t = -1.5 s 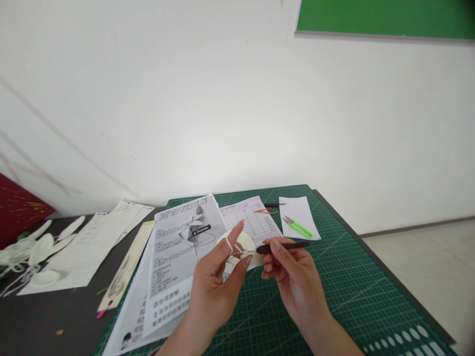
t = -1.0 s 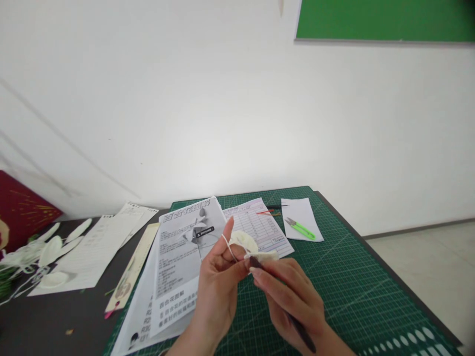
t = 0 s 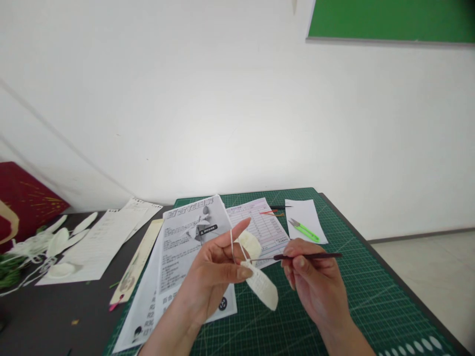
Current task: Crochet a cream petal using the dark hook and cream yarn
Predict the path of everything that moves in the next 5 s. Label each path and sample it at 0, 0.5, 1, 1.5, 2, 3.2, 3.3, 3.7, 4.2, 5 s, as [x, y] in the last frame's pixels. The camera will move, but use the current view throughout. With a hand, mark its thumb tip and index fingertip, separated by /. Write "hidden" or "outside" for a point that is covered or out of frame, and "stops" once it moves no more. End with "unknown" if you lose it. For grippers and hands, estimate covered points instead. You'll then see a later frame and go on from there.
dark crochet hook: [300, 257] [290, 250] [286, 251] [280, 254] stops
cream crocheted petal: [261, 286] [260, 284] [267, 272] [265, 266] [263, 268] [260, 275] stops
left hand: [251, 272]/[250, 222] [257, 279]/[258, 254] [267, 268]/[258, 229] [259, 250]/[247, 220] [259, 255]/[243, 218] [260, 260]/[249, 220] stops
right hand: [296, 257]/[291, 254] [289, 245]/[284, 248] [282, 247]/[278, 244] [270, 254]/[271, 247] [276, 249]/[272, 243] stops

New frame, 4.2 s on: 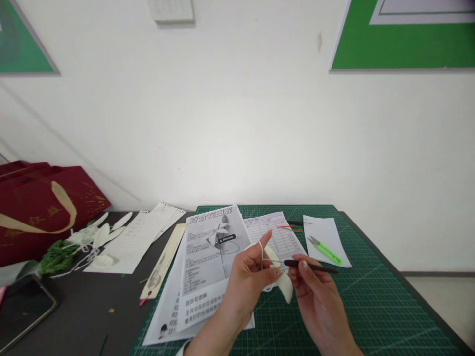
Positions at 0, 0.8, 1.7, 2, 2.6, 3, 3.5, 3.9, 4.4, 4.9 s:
dark crochet hook: [303, 266] [303, 265] [306, 263] [305, 262] [317, 262] [327, 269] [331, 288] [329, 307] [321, 266] [299, 261]
cream crocheted petal: [285, 285] [284, 285] [286, 280] [287, 280] [285, 280] [283, 278] [282, 274] [278, 271] [286, 282] [293, 284]
left hand: [285, 270]/[271, 232] [287, 270]/[272, 231] [287, 265]/[271, 229] [288, 266]/[272, 230] [284, 266]/[274, 245] [282, 264]/[276, 257] [279, 262]/[275, 261] [276, 262]/[277, 264] [285, 263]/[267, 230] [289, 267]/[273, 233]
right hand: [302, 263]/[298, 258] [302, 263]/[299, 258] [303, 261]/[298, 255] [305, 259]/[299, 255] [315, 259]/[309, 260] [321, 269]/[316, 268] [314, 284]/[310, 279] [305, 296]/[304, 284] [315, 261]/[310, 263] [301, 255]/[296, 256]

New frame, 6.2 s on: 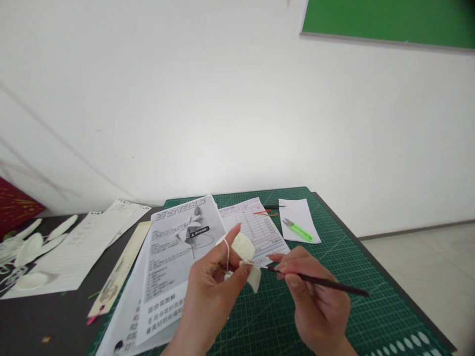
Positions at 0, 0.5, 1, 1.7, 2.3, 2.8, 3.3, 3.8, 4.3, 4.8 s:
dark crochet hook: [308, 279] [288, 314] [261, 285] [281, 297] [274, 301] [264, 292] [296, 310] [313, 276] [324, 286] [303, 262]
cream crocheted petal: [254, 278] [249, 271] [247, 265] [251, 265] [251, 265] [253, 266] [251, 272] [253, 309] [255, 330] [254, 325]
left hand: [251, 262]/[247, 261] [245, 260]/[242, 271] [242, 255]/[238, 263] [248, 258]/[231, 225] [248, 264]/[233, 221] [246, 261]/[235, 226] [249, 262]/[242, 264] [257, 301]/[255, 278] [260, 319]/[266, 257] [260, 312]/[266, 257]
right hand: [289, 277]/[281, 273] [273, 297]/[263, 291] [261, 303]/[255, 294] [270, 289]/[257, 285] [268, 302]/[255, 295] [263, 308]/[249, 295] [281, 298]/[268, 292] [301, 281]/[290, 282] [313, 301]/[300, 299] [297, 260]/[290, 266]

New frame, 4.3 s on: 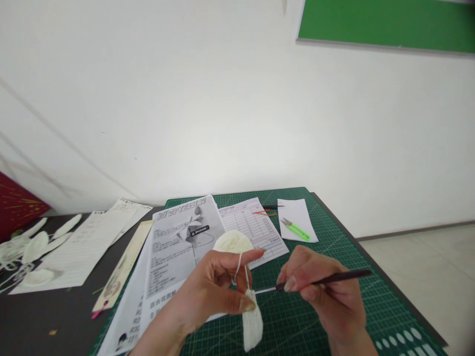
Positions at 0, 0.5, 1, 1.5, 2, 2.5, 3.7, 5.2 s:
dark crochet hook: [315, 281] [298, 260] [285, 250] [281, 248] [275, 249] [276, 247] [267, 291] [289, 257]
cream crocheted petal: [252, 322] [251, 318] [260, 288] [256, 269] [252, 271] [257, 262] [255, 255] [245, 293]
left hand: [256, 312]/[263, 255] [257, 306]/[264, 255] [258, 283]/[260, 254] [252, 263]/[252, 238] [251, 262]/[247, 230] [252, 260]/[238, 230] [243, 249]/[229, 223] [241, 277]/[245, 239]
right hand: [305, 294]/[293, 293] [292, 257]/[286, 264] [282, 240]/[276, 248] [276, 242]/[272, 247] [273, 242]/[269, 244] [274, 241]/[268, 241] [257, 285]/[250, 270] [286, 261]/[282, 261]

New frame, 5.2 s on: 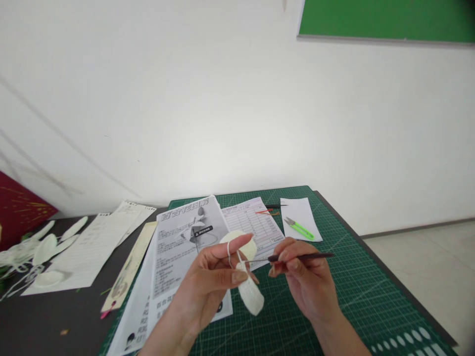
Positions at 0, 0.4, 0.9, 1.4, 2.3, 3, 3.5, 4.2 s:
dark crochet hook: [294, 257] [295, 260] [288, 251] [276, 246] [274, 248] [280, 249] stops
cream crocheted petal: [250, 293] [247, 306] [251, 288] [256, 269] [254, 263] [257, 267] stops
left hand: [246, 277]/[249, 240] [242, 285]/[253, 246] [255, 282]/[257, 252] [258, 264]/[256, 240] [256, 259]/[245, 228] stops
right hand: [290, 260]/[286, 261] [293, 265]/[288, 266] [288, 246]/[280, 249] [277, 241]/[269, 241] [275, 243]/[267, 242] [276, 244]/[269, 243] stops

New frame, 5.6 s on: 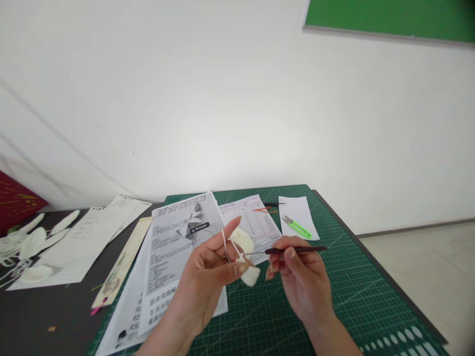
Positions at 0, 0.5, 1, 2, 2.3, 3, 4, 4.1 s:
dark crochet hook: [288, 250] [290, 252] [274, 250] [289, 243] [292, 246] [296, 248] [305, 264] [304, 267]
cream crocheted petal: [250, 274] [245, 290] [252, 272] [255, 297] [255, 296] [255, 294] [251, 288] [249, 286]
left hand: [248, 262]/[239, 220] [243, 275]/[247, 228] [256, 263]/[245, 223] [263, 284]/[256, 237] [264, 284]/[255, 236] [263, 281]/[255, 236] [258, 274]/[249, 275] [257, 273]/[247, 276]
right hand: [286, 248]/[279, 248] [291, 249]/[283, 251] [274, 246]/[265, 247] [289, 239]/[283, 251] [294, 242]/[286, 252] [298, 246]/[290, 255] [294, 267]/[286, 270] [293, 270]/[283, 272]

